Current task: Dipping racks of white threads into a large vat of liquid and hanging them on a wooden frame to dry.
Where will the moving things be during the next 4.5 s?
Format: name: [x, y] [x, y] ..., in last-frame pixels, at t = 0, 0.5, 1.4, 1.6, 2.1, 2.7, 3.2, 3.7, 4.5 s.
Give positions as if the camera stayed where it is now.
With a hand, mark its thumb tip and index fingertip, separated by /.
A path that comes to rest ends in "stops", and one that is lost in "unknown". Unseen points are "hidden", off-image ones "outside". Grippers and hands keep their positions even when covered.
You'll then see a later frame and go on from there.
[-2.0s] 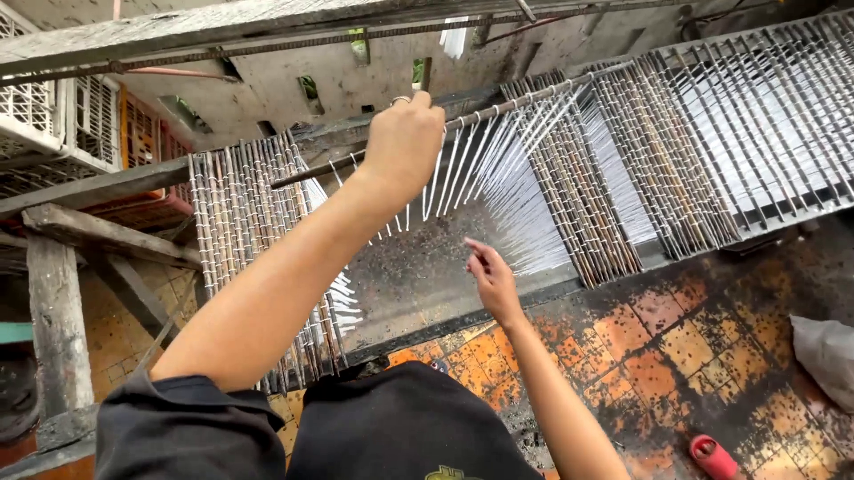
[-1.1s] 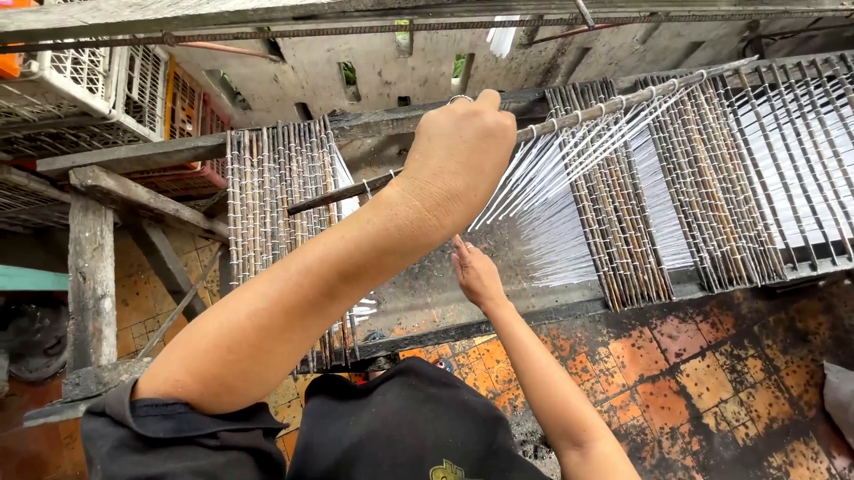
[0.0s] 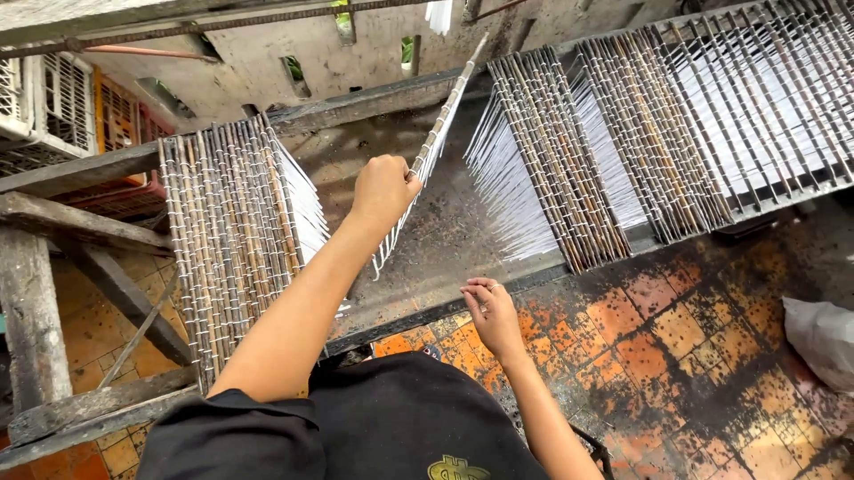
wooden rod with hanging white threads: [411, 180] [430, 190] [428, 201] [430, 202] [435, 196] stops
left hand: [408, 181]/[401, 186] [431, 207]/[429, 215] [437, 210]/[433, 214] [437, 210]/[433, 215] [430, 216]/[425, 221] [450, 332]/[452, 320] [351, 386]/[343, 397] [348, 401]/[337, 409] [537, 229]/[526, 224]
right hand: [467, 295]/[461, 294] [477, 314]/[470, 307] [485, 325]/[480, 315] [485, 324]/[479, 314] [501, 305]/[480, 303] [490, 321]/[446, 323] [342, 402]/[341, 397] [370, 403]/[396, 427] [550, 259]/[567, 239]

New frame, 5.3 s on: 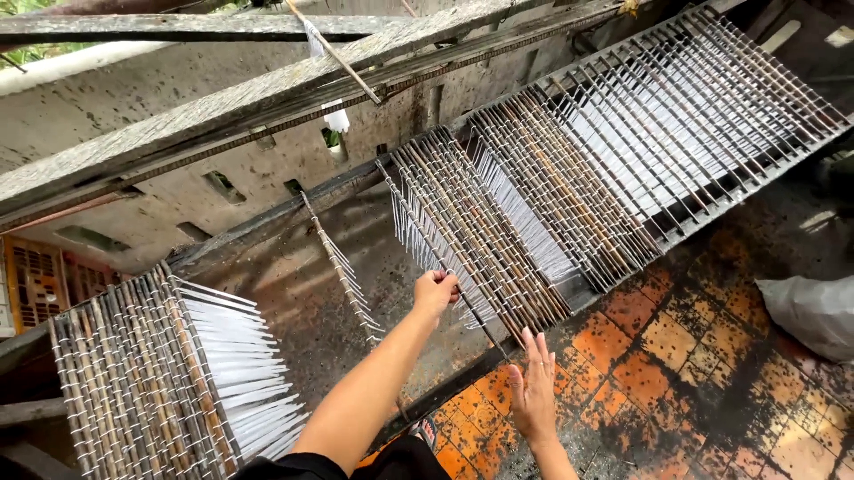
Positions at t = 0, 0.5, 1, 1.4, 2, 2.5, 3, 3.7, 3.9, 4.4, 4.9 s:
wooden rod with hanging white threads: [442, 264] [447, 347] hidden hidden hidden hidden hidden hidden hidden hidden outside
left hand: [454, 280]/[451, 282] [454, 352]/[451, 355] unknown
right hand: [513, 368]/[526, 334] outside/[528, 479] outside unknown

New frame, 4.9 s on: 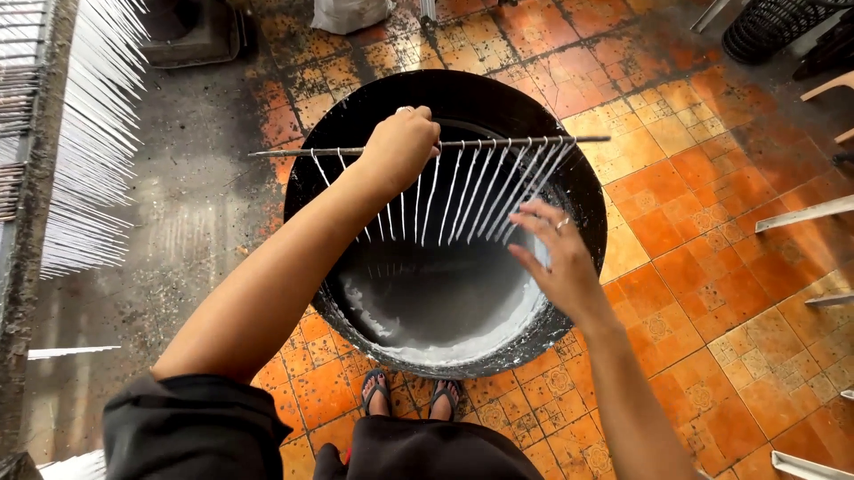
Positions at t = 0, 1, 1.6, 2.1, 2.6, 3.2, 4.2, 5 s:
wooden rod with hanging white threads: [430, 145] [436, 279] [436, 282] [435, 265] [445, 150] [469, 205] [463, 219] [444, 224]
left hand: [432, 155]/[431, 147] [431, 281]/[428, 281] [421, 286]/[428, 286] [431, 267]/[429, 269] [442, 147]/[444, 151] [468, 215]/[464, 199] [450, 217]/[446, 206] [438, 228]/[439, 225]
right hand: [508, 245]/[509, 218] [483, 328]/[479, 313] [479, 330]/[475, 314] [482, 333]/[479, 316] [534, 193]/[534, 170] [528, 214]/[523, 203] [539, 252]/[542, 212] [570, 330]/[569, 307]

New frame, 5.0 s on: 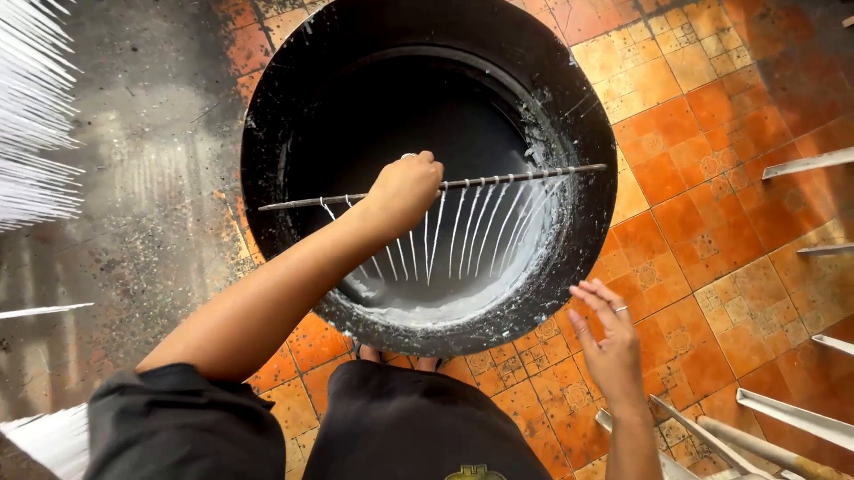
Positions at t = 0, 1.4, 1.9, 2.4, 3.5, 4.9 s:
wooden rod with hanging white threads: [434, 187] [405, 169] [418, 190] [449, 220] [420, 159] [425, 194]
left hand: [427, 191]/[428, 188] [391, 177]/[401, 171] [413, 191]/[414, 194] [446, 228]/[438, 225] [423, 168]/[413, 169] [426, 198]/[421, 193]
right hand: [570, 315]/[570, 289] [525, 326]/[516, 311] [571, 330]/[568, 315] [590, 359]/[584, 348] [490, 400]/[477, 391] [494, 364]/[479, 356]

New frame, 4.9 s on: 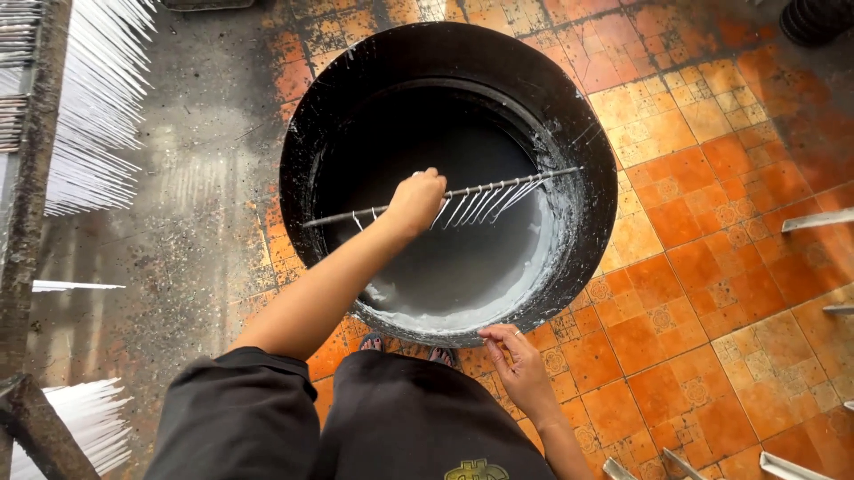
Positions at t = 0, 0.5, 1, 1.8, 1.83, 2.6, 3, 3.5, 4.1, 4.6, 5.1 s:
wooden rod with hanging white threads: [440, 196] [465, 129] [496, 136] [530, 151] [530, 151] [524, 141] [490, 158] [459, 182] [453, 190] stops
left hand: [440, 200]/[436, 195] [441, 124]/[452, 137] [462, 126]/[480, 145] [493, 145]/[520, 159] [493, 142]/[521, 158] [484, 125]/[505, 150] [479, 159]/[480, 153] [451, 183]/[453, 165] [445, 198]/[446, 175] [417, 202]/[412, 184] [377, 199]/[374, 190]
right hand: [490, 344]/[477, 336] [500, 314]/[491, 303] [476, 291]/[476, 253] [460, 266]/[457, 232] [460, 267]/[456, 233] [448, 342]/[470, 359] [535, 283]/[526, 277] [555, 191]/[556, 176] [557, 197]/[553, 185] [562, 203]/[561, 174] [561, 203]/[561, 172]

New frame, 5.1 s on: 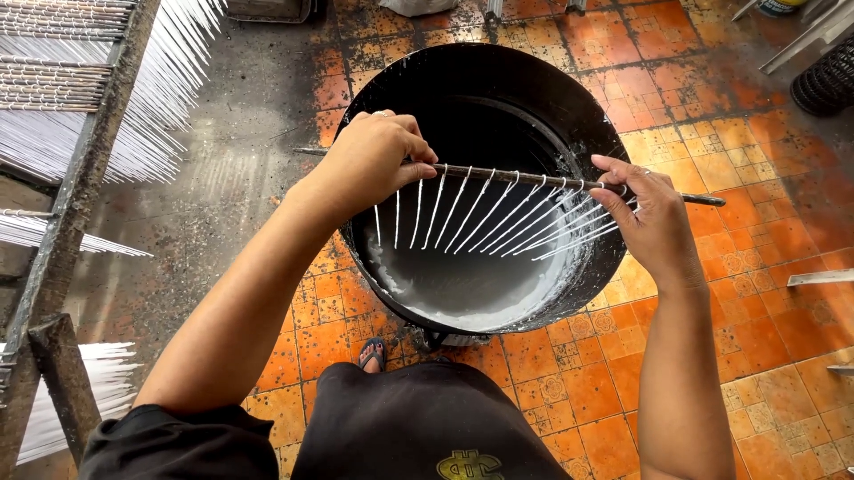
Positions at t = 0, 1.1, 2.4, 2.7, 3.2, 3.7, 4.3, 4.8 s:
wooden rod with hanging white threads: [500, 175] [504, 177] [502, 191] [502, 191] [488, 182] [491, 178] [484, 161] [464, 244]
left hand: [431, 171]/[429, 163] [438, 157]/[437, 157] [494, 197]/[496, 183] [492, 195]/[494, 179] [485, 185]/[487, 173] [489, 183]/[490, 170] [482, 164]/[483, 155] [465, 248]/[460, 242]
right hand: [594, 189]/[596, 162] [592, 197]/[595, 160] [583, 205]/[588, 177] [623, 225]/[609, 213] [552, 292]/[555, 287] [519, 300]/[523, 307] [511, 281]/[512, 280] [510, 281]/[509, 277]

